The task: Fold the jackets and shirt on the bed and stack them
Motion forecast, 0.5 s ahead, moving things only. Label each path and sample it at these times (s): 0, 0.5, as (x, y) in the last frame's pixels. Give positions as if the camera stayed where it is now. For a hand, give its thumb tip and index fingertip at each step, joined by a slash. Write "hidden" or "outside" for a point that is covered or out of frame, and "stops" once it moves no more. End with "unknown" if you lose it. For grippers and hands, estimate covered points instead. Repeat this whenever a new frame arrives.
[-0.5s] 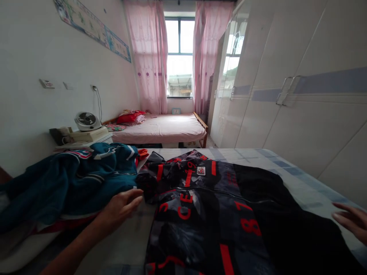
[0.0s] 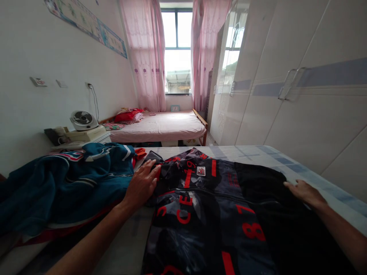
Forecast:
left hand: (155, 178)/(161, 166) (176, 171)/(175, 165)
right hand: (283, 179)/(290, 181) (279, 181)/(281, 183)

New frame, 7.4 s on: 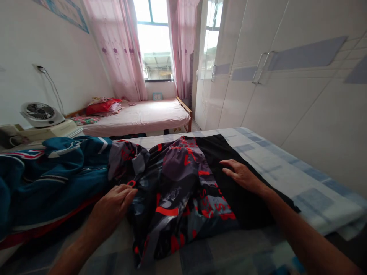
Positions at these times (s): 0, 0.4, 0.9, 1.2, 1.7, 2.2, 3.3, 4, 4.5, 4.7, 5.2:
black and red camouflage jacket: (192, 191) (194, 190) (189, 189) (192, 187) (185, 177) (183, 178) (183, 178) (184, 175) (184, 177) stops
left hand: (137, 195)/(140, 196) (154, 249)/(160, 241) unknown
right hand: (225, 170)/(219, 164) (303, 217)/(277, 194) (294, 204)/(285, 201) (291, 187)/(283, 185) (246, 161)/(246, 155) (205, 151)/(204, 154) (252, 157)/(242, 161) (231, 161)/(228, 153) (227, 166)/(222, 163) (224, 150)/(221, 145) (214, 140)/(209, 137)

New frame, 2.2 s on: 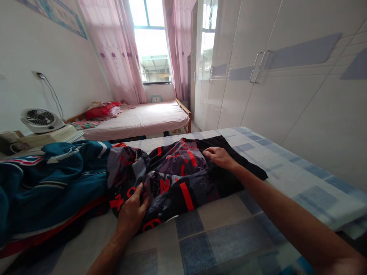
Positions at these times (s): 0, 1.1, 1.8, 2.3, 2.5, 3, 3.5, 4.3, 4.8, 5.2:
left hand: (147, 195)/(143, 183) (147, 200)/(151, 198) (154, 201)/(162, 190) (157, 189)/(162, 184) (150, 163)/(155, 158) (158, 151)/(158, 148) (159, 151)/(156, 151) (156, 181)/(162, 174) (157, 185)/(164, 174) (155, 181)/(156, 164)
right hand: (205, 152)/(204, 155) (252, 156)/(242, 161) (231, 161)/(228, 153) (227, 167)/(223, 163) (224, 150)/(221, 146) (214, 140)/(208, 137) (214, 141)/(211, 140) (209, 140)/(208, 144) (184, 150)/(184, 151) (187, 119)/(185, 120)

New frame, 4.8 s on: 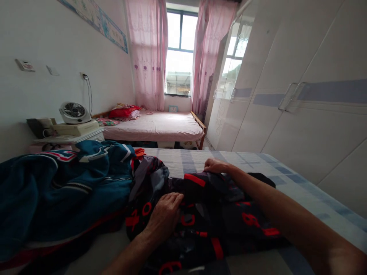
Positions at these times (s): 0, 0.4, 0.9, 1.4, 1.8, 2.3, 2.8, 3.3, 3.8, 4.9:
black and red camouflage jacket: (204, 212) (205, 212) (205, 208) (207, 208) (204, 208) (208, 211) (209, 211) (210, 209) (212, 207) (213, 212)
left hand: (176, 208)/(184, 195) (174, 202)/(177, 182) (176, 188)/(178, 186) (166, 198)/(172, 196) (178, 191)/(174, 187) (171, 200)/(177, 190) (193, 190)/(192, 190) (192, 182)/(193, 179) (198, 185)/(202, 175) (110, 176)/(103, 162)
right hand: (207, 170)/(207, 171) (217, 138)/(214, 138) (271, 191)/(256, 181) (263, 185)/(255, 184) (201, 156)/(203, 162) (245, 184)/(236, 176) (257, 180)/(258, 178) (267, 193)/(270, 190) (268, 188)/(269, 174) (247, 197)/(242, 189)

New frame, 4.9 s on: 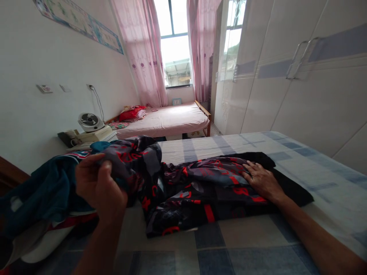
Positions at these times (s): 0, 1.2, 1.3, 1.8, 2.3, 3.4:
black and red camouflage jacket: (204, 187) (221, 189) (221, 189) (222, 189) (218, 189) (213, 191)
left hand: (108, 163)/(102, 154) (159, 189)/(162, 193) (160, 192)/(160, 193) (155, 192)/(162, 185) (164, 205)/(163, 200) (156, 193)/(161, 190)
right hand: (244, 175)/(241, 168) (194, 196)/(191, 182) (196, 194)/(193, 181) (195, 190)/(193, 190) (193, 211)/(188, 202) (192, 167)/(195, 169)

